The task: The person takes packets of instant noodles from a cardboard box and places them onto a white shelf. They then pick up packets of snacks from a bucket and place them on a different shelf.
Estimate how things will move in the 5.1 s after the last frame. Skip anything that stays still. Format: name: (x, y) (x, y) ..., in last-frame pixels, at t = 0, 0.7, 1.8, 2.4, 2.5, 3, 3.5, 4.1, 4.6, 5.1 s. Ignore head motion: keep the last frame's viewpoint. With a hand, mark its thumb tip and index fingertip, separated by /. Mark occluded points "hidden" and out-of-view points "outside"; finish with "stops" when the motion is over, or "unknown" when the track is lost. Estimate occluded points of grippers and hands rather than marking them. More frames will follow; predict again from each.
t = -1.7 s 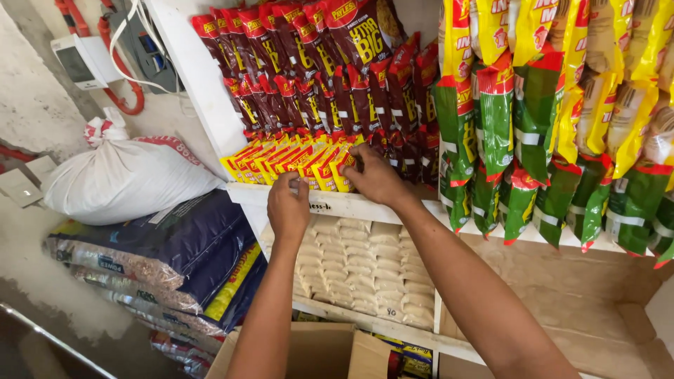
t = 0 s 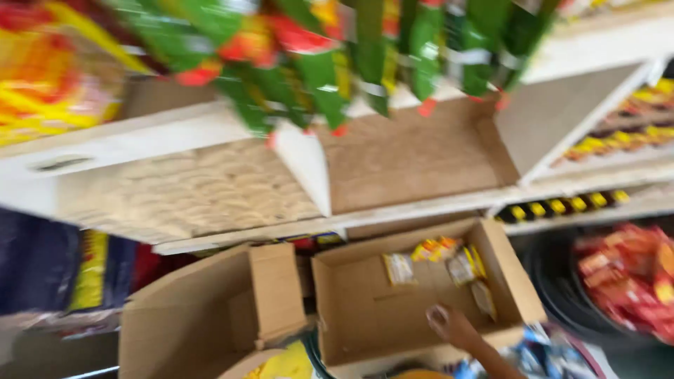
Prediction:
yellow instant noodle packet: (425, 251) (425, 251) (417, 257) (409, 286) (403, 283) (398, 285) (398, 297) (396, 286) (397, 280) (375, 264)
left hand: (330, 368)/(326, 356) (435, 289)/(433, 288) (432, 251)/(426, 251) (393, 263)/(397, 274) (385, 265)/(388, 277) (363, 285)/(372, 289) (372, 295)/(384, 301) (384, 289)/(380, 288) (384, 295)/(384, 289) (363, 288)/(363, 282)
right hand: (428, 316)/(429, 313) (449, 279)/(450, 277) (443, 261)/(440, 253) (427, 256)/(427, 261) (421, 257)/(423, 262) (406, 259)/(412, 271) (402, 275)/(409, 286) (409, 260)/(406, 272) (401, 264)/(397, 267) (390, 285)/(388, 274)

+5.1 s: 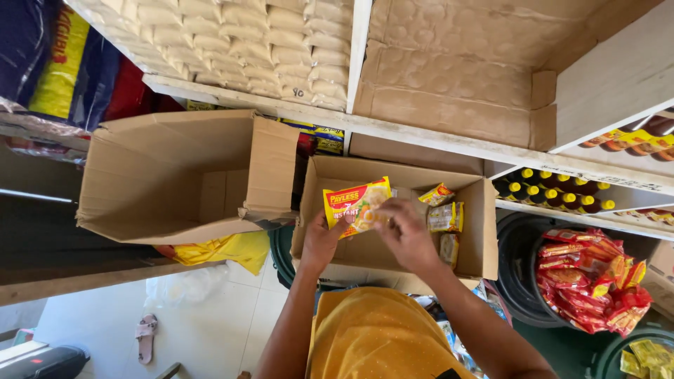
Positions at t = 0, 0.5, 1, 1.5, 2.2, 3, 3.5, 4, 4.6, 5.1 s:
yellow instant noodle packet: (356, 206) (349, 168) (353, 72) outside outside outside outside outside outside hidden
left hand: (349, 217)/(349, 212) (336, 182)/(335, 169) (336, 97)/(331, 72) outside outside outside outside outside (353, 141)/(354, 136) (345, 250)/(344, 249)
right hand: (382, 221)/(384, 210) (365, 199)/(362, 186) (380, 112)/(375, 95) outside outside outside outside outside outside (394, 274)/(392, 275)

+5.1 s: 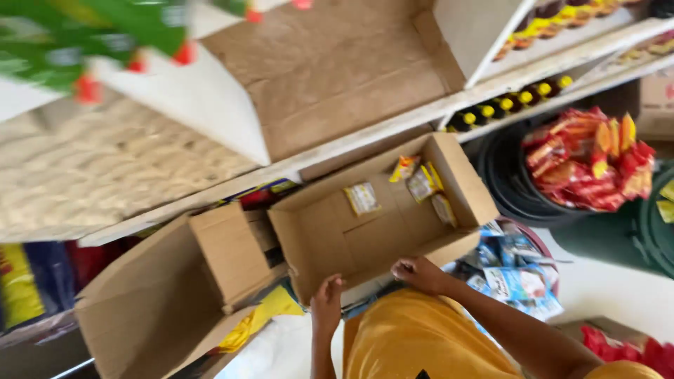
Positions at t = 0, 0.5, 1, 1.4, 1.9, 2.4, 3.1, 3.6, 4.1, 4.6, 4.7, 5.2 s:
yellow instant noodle packet: (361, 198) (361, 198) (361, 198) (358, 199) (374, 199) (369, 218) (361, 222) (360, 225) (362, 217) (351, 218) (358, 217) (352, 215)
left hand: (338, 278)/(339, 275) (382, 236)/(382, 233) (368, 209)/(358, 199) (369, 202)/(363, 197) (381, 207)/(374, 192) (352, 214)/(353, 217) (327, 232)/(331, 229) (323, 236)/(331, 236) (352, 228)/(355, 228) (334, 235)/(342, 233) stops
right hand: (392, 271)/(393, 271) (387, 225)/(386, 224) (381, 194)/(377, 180) (380, 201)/(375, 190) (385, 183)/(380, 189) (382, 196)/(381, 203) (366, 201)/(372, 207) (369, 203)/(370, 210) (374, 195)/(374, 207) (384, 175)/(387, 188) (376, 184)/(374, 193) (373, 190)/(376, 191)

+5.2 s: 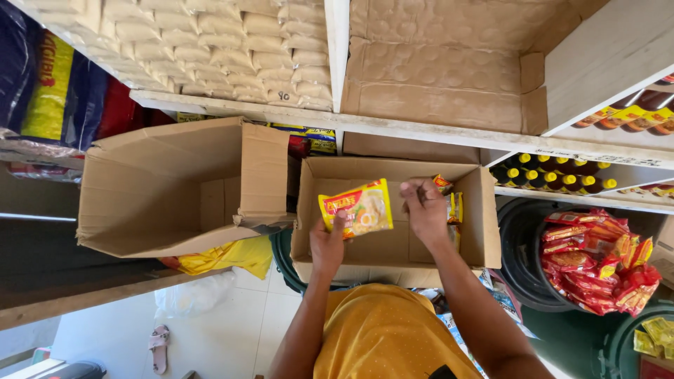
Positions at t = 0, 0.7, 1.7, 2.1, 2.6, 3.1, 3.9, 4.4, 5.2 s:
yellow instant noodle packet: (357, 210) (331, 175) outside outside outside outside outside outside outside
left hand: (343, 213)/(348, 217) (323, 194)/(325, 184) (250, 10)/outside outside outside outside outside outside outside
right hand: (401, 189)/(402, 193) (358, 206)/(350, 177) (309, 23)/outside outside outside outside outside outside outside

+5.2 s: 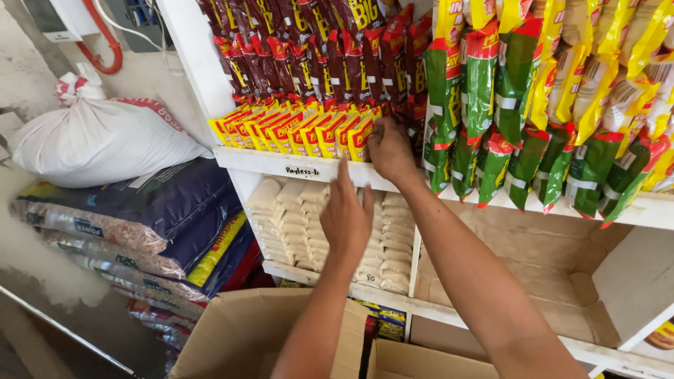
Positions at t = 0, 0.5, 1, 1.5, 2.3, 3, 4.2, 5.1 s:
yellow instant noodle packet: (361, 137) (391, 155) stops
left hand: (370, 187)/(345, 160) outside outside outside outside outside outside outside
right hand: (372, 136)/(377, 121) outside outside outside outside outside outside outside

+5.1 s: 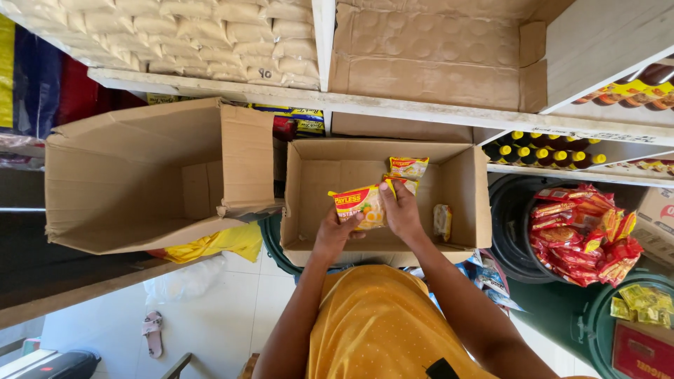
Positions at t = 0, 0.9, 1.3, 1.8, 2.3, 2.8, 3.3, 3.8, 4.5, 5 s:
yellow instant noodle packet: (358, 206) (362, 210) (362, 205) (364, 202) (343, 189) (340, 183) (310, 98) outside outside outside
left hand: (359, 213)/(359, 203) (335, 194)/(342, 205) (347, 200)/(352, 205) (361, 209)/(363, 205) (339, 197)/(341, 198) (334, 196)/(337, 194) (308, 132)/(300, 111) outside outside outside
right hand: (386, 184)/(381, 190) (388, 183)/(388, 198) (390, 180)/(387, 191) (392, 174)/(390, 186) (377, 198)/(376, 189) (357, 202)/(354, 188) (348, 132)/(340, 106) outside unknown

